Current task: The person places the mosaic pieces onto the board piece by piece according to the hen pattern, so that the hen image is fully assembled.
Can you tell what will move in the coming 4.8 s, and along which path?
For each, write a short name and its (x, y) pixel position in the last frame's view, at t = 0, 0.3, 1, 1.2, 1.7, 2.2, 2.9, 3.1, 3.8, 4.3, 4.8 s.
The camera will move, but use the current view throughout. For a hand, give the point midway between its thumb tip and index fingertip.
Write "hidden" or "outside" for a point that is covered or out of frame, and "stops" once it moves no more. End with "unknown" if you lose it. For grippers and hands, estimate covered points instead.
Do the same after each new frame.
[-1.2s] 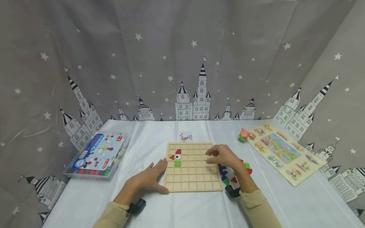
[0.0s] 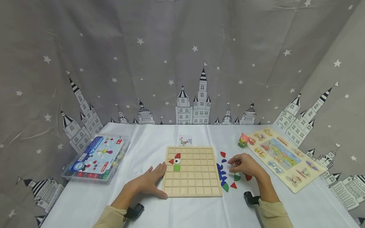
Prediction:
light green square tile: hidden (233, 168) (234, 169) (234, 168) (232, 169) (232, 169) (224, 166) (219, 165) (196, 167) (182, 171) (177, 174)
right hand: (221, 167) (224, 168) (224, 169) (225, 168) (224, 169) (224, 169) (216, 166) (211, 166) (188, 167) (175, 172) (171, 175)

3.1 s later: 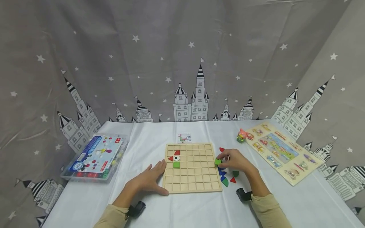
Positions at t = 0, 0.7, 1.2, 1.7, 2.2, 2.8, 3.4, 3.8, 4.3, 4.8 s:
light green square tile: (218, 161) (195, 164) (181, 168) (177, 171) stops
right hand: (211, 162) (188, 164) (174, 169) (171, 172) (170, 173) (170, 172) (170, 172) (177, 169) (193, 168) (211, 168)

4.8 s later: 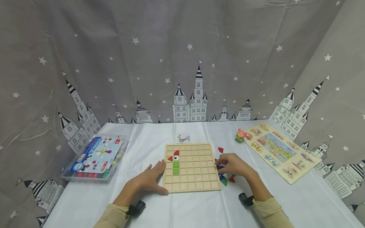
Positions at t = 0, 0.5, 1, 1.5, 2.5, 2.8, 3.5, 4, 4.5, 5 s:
dark green quarter-circle tile: (234, 173) (234, 173) (233, 173) (234, 173) (228, 172) (221, 169) (202, 171) (186, 175) (177, 178) (176, 178)
right hand: (210, 168) (222, 172) (224, 173) (227, 175) (221, 173) (214, 170) (195, 172) (179, 176) (171, 179) (169, 180)

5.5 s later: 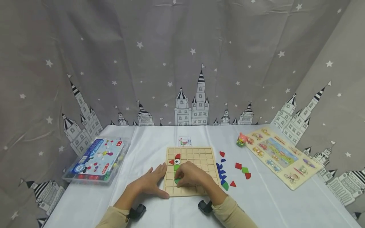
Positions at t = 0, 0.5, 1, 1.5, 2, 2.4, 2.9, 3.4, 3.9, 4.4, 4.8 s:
right hand: (169, 183) (169, 183) (174, 181) (185, 178) (195, 176) (202, 172) (214, 166) (231, 165) (236, 168) stops

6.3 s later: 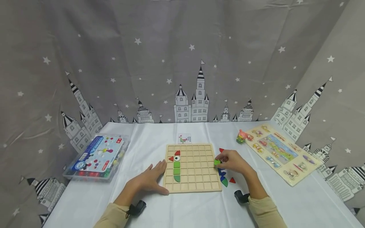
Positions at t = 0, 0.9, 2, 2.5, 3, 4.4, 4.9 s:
light green square tile: (217, 162) (193, 169) (185, 178) stops
right hand: (209, 163) (185, 170) (176, 179) (177, 178) (179, 177) (220, 176) (222, 180)

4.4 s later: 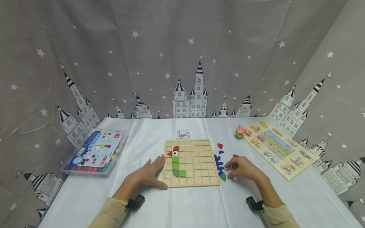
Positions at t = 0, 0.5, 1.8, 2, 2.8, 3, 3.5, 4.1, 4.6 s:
red triangle tile: (229, 175) (230, 175) (222, 168) (209, 168) (183, 181) stops
right hand: (219, 172) (221, 175) (212, 169) (201, 168) (174, 182) (174, 182) (174, 182) (174, 183) (183, 177)

